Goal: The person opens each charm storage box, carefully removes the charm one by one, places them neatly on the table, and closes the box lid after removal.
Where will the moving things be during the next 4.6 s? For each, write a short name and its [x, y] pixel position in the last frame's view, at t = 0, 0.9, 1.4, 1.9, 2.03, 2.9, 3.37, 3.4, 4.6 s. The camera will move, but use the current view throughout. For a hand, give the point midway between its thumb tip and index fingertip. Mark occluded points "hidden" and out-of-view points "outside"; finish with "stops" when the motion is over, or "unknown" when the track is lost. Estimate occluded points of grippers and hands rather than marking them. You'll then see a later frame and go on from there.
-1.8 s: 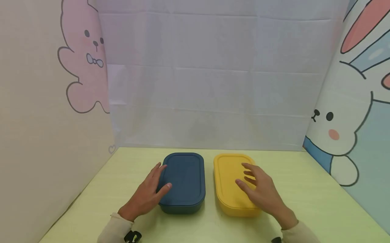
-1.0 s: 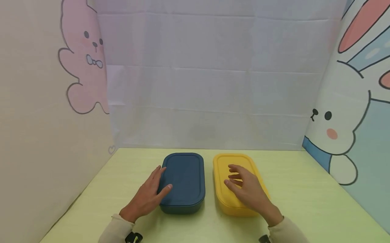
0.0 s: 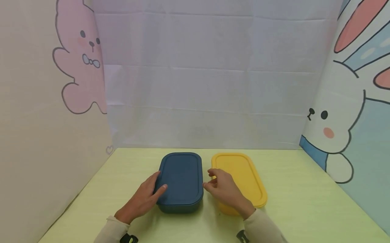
dark blue box lid: [180, 178] [180, 178] [180, 178] [179, 179] [179, 179] [179, 178] [179, 177] [179, 177] [170, 171]
right hand: [204, 179] [196, 191] [194, 191] [192, 195] [192, 197] [194, 196] [194, 195] [194, 196] [186, 182]

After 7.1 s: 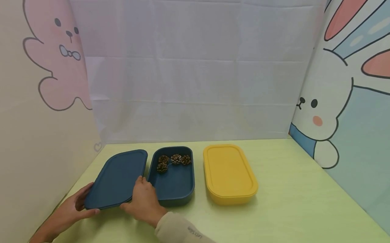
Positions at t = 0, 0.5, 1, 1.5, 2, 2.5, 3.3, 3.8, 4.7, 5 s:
dark blue box lid: [118, 179] [120, 182] [121, 186] stops
left hand: [96, 194] [98, 197] [100, 200] [101, 204] [102, 197] [104, 182] [119, 172] [131, 170] [148, 167] [147, 167]

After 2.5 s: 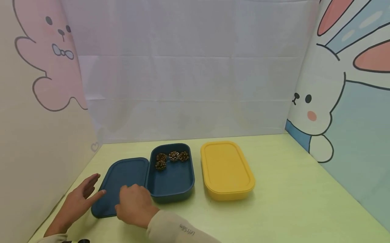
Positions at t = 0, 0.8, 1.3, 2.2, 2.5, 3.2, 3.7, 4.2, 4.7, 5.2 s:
left hand: [102, 181] [117, 171] [129, 169] [147, 165] [145, 166] [151, 176] stops
right hand: [118, 204] [126, 188] [141, 176] [161, 164] [163, 162] [166, 156] [163, 159] [158, 160] [157, 159] [156, 156]

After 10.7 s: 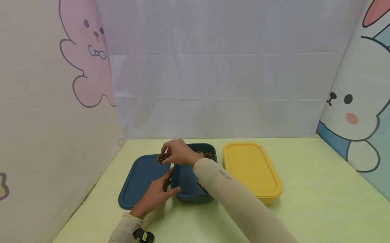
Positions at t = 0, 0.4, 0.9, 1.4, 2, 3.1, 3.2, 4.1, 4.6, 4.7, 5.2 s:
brown pine cone charm: hidden [159, 162] [154, 169] [160, 176] stops

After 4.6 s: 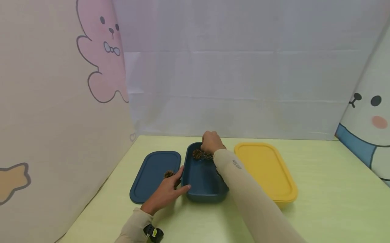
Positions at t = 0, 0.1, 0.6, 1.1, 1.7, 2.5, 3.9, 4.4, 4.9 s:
brown pine cone charm: hidden hidden hidden hidden hidden hidden [200, 153] [193, 152] [183, 155]
right hand: [203, 148] [203, 148] [206, 148] [210, 150] [213, 151] [213, 155] [200, 150] [193, 152] [183, 155]

